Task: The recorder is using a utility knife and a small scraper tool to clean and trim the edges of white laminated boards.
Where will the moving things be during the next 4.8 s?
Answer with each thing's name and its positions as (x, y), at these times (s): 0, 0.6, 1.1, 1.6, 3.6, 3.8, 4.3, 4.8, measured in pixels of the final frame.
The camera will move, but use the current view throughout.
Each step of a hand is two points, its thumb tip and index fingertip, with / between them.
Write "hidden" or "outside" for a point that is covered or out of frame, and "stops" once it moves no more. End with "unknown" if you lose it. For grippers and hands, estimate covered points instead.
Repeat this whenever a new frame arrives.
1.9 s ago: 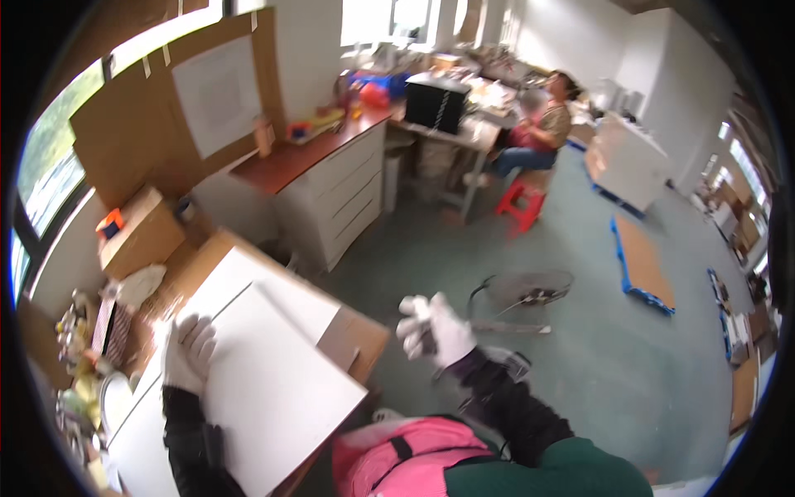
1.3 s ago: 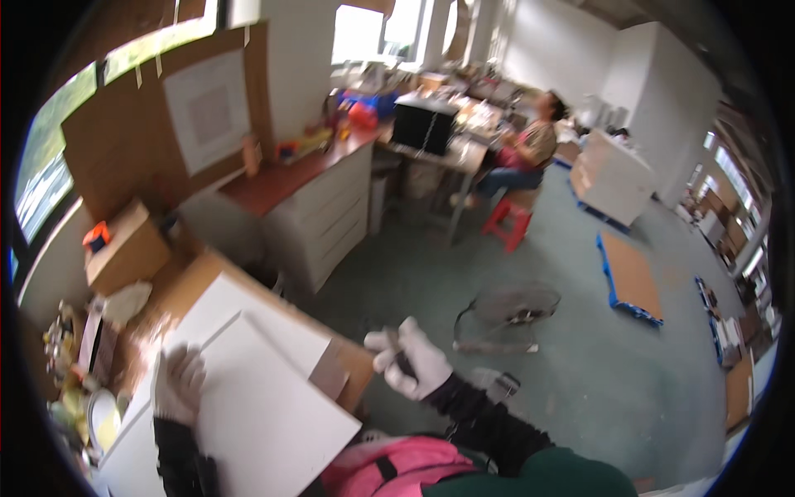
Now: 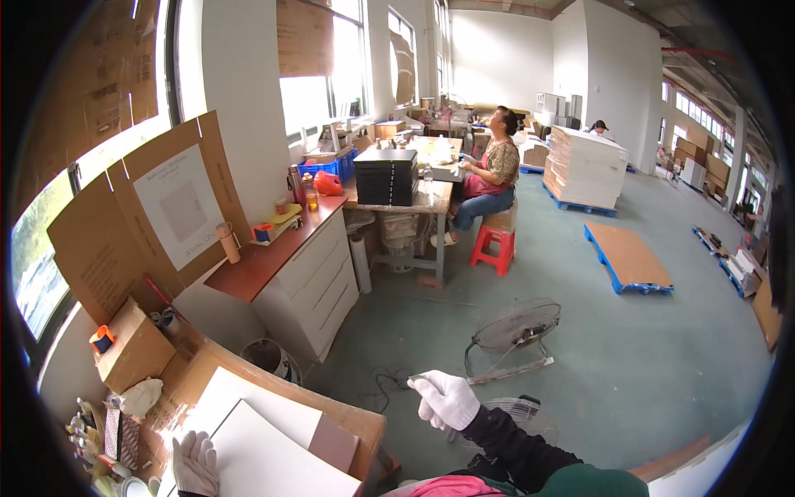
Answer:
white board with groove and three holes: (263, 470) (263, 470) (263, 470) (263, 470) (263, 470) (263, 470) outside outside
black utility knife: (416, 380) (423, 378) (420, 388) (418, 397) outside (326, 481) (351, 409) (400, 368)
left hand: (171, 435)/(190, 433) (171, 435)/(188, 433) (171, 434)/(188, 431) (171, 433)/(192, 428) (172, 437)/(191, 429) (173, 436)/(194, 427) (325, 450)/(291, 419) unknown
right hand: (420, 382)/(413, 388) (427, 372)/(430, 385) (446, 341)/(436, 349) (414, 379)/(401, 382) outside (328, 466)/(310, 471) (340, 384)/(327, 386) (386, 349)/(376, 345)

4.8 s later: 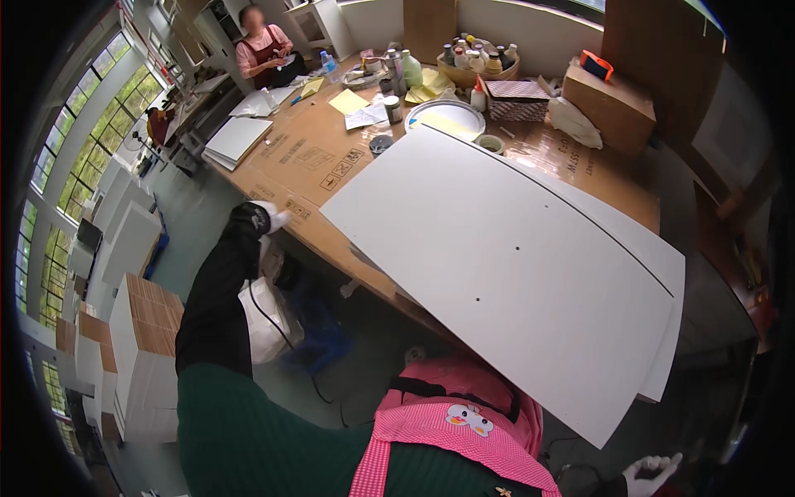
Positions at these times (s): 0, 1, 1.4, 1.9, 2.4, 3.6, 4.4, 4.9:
white board with groove and three holes: (512, 252) (493, 269) (463, 250) (506, 254) (514, 261) (563, 262) (567, 268) (563, 255)
black utility knife: (658, 470) (497, 386) (480, 363) (525, 440) (535, 494) outside hidden hidden
left hand: (287, 216)/(282, 203) (312, 226)/(319, 237) (286, 282)/(299, 290) (401, 424)/(408, 419) (379, 329)/(416, 355) (404, 201)/(395, 177) (422, 184)/(404, 188) (407, 156)/(390, 181)
right hand: (680, 460)/(683, 447) (520, 374)/(501, 371) (491, 346)/(468, 346) (529, 435)/(512, 415) (570, 487)/(563, 466) outside/(558, 484) (645, 440)/(655, 428) (670, 427)/(658, 426)

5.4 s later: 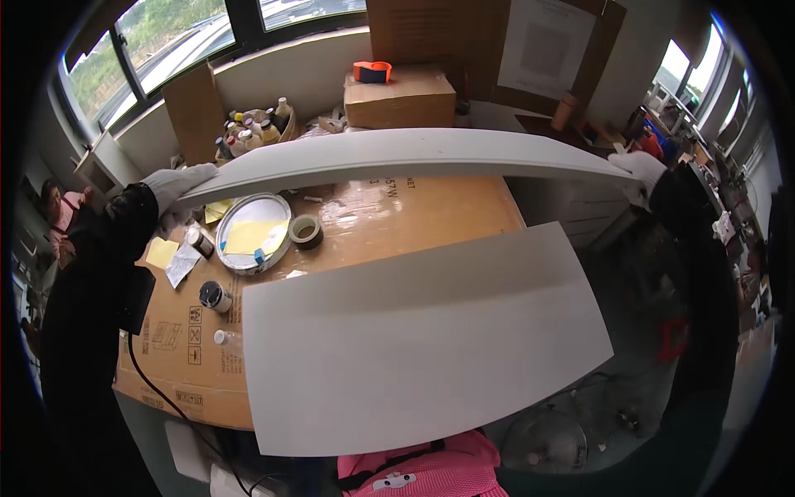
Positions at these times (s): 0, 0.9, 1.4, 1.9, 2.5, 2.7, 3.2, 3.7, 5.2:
white board with groove and three holes: (412, 149) (444, 184) (429, 208) (437, 202) stops
black utility knife: hidden hidden hidden hidden (573, 239) (498, 230) hidden hidden hidden
left hand: (212, 168)/(198, 206) (328, 199)/(320, 218) (332, 259)/(326, 246) (332, 177)/(327, 191) (425, 285)/(409, 234) (426, 273)/(399, 234) (411, 263)/(400, 250) (409, 253)/(404, 254) (415, 268)/(405, 245)
right hand: (611, 160)/(614, 177) (547, 178)/(550, 190) (531, 221)/(527, 218) (552, 189)/(549, 191) (560, 219)/(552, 231) (498, 237)/(495, 237) (546, 221)/(546, 220) (548, 275)/(545, 268) (607, 324)/(608, 314)

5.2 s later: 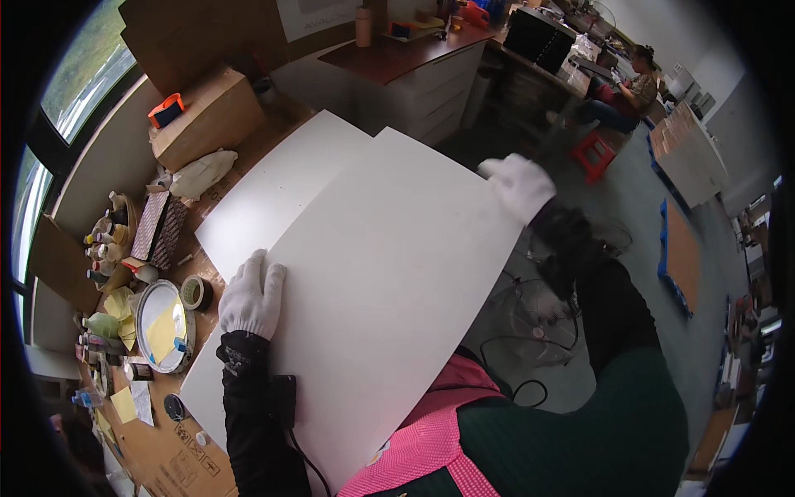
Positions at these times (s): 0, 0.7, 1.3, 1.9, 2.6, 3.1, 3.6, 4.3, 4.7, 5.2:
black utility knife: hidden (486, 241) (515, 209) (484, 246) (487, 242) (489, 266) (479, 227) (454, 239) (433, 301) (413, 325)
right hand: (507, 189)/(502, 180) (498, 252)/(488, 245) (513, 218)/(504, 206) (484, 258)/(470, 243) (497, 244)/(486, 230) (508, 268)/(496, 258) (470, 209)/(468, 205) (418, 239)/(422, 232) (405, 290)/(413, 280) (390, 305)/(401, 293)

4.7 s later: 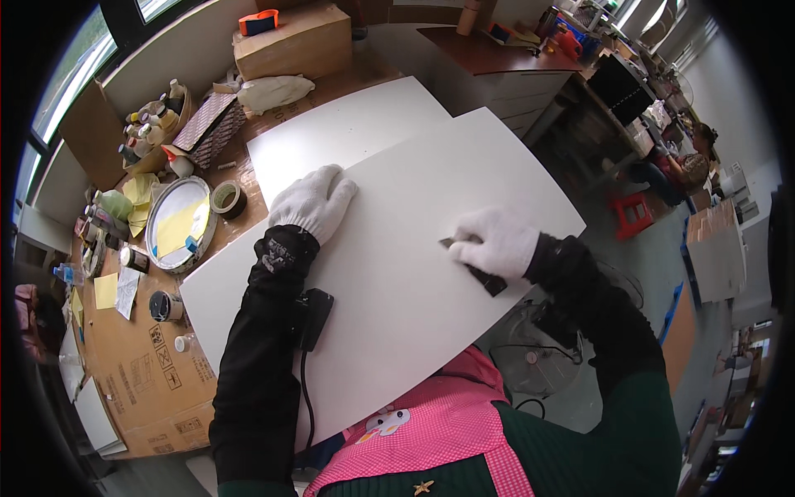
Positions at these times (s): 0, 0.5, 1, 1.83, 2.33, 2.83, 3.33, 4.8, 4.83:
black utility knife: (479, 271) (453, 288) (451, 303) (489, 277) (500, 271) (418, 331) (420, 310) (305, 310) (303, 333)
left hand: (347, 183)/(332, 173) (347, 182)/(331, 171) (336, 184)/(321, 174) (343, 179)/(332, 175) (349, 180)/(335, 174) (346, 180)/(332, 174) (343, 172)/(334, 168) (201, 342)/(173, 321) (212, 350)/(180, 328)
right hand: (458, 251)/(465, 246) (439, 261)/(450, 254) (422, 285)/(430, 276) (457, 267)/(464, 264) (470, 255)/(476, 252) (398, 304)/(405, 295) (395, 292)/(401, 282) (263, 294)/(274, 284) (268, 305)/(278, 295)

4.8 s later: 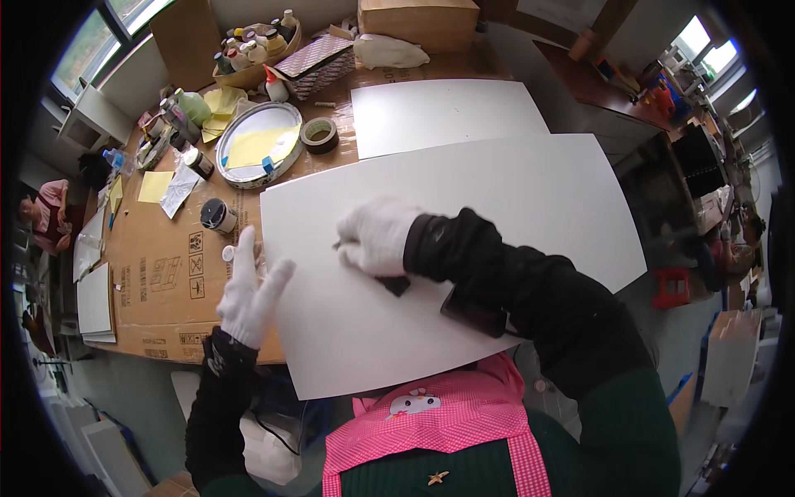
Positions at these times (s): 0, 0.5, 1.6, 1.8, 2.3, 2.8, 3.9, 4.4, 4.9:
black utility knife: (386, 277) (421, 194) (336, 217) (302, 223) (325, 210) (310, 213) (593, 164) (366, 204) (385, 220)
left hand: (287, 262)/(253, 229) (321, 339)/(282, 289) (330, 335)/(293, 285) (327, 334)/(293, 286) (327, 336)/(290, 287) (325, 338)/(290, 288) (306, 342)/(279, 293) (321, 334)/(287, 285) (294, 323)/(257, 269)
right hand: (364, 238)/(373, 233) (392, 168)/(407, 169) (299, 193)/(316, 197) (280, 190)/(298, 194) (292, 184)/(310, 187) (282, 184)/(300, 182) (581, 139)/(588, 152) (341, 179)/(358, 181) (350, 181)/(347, 196)

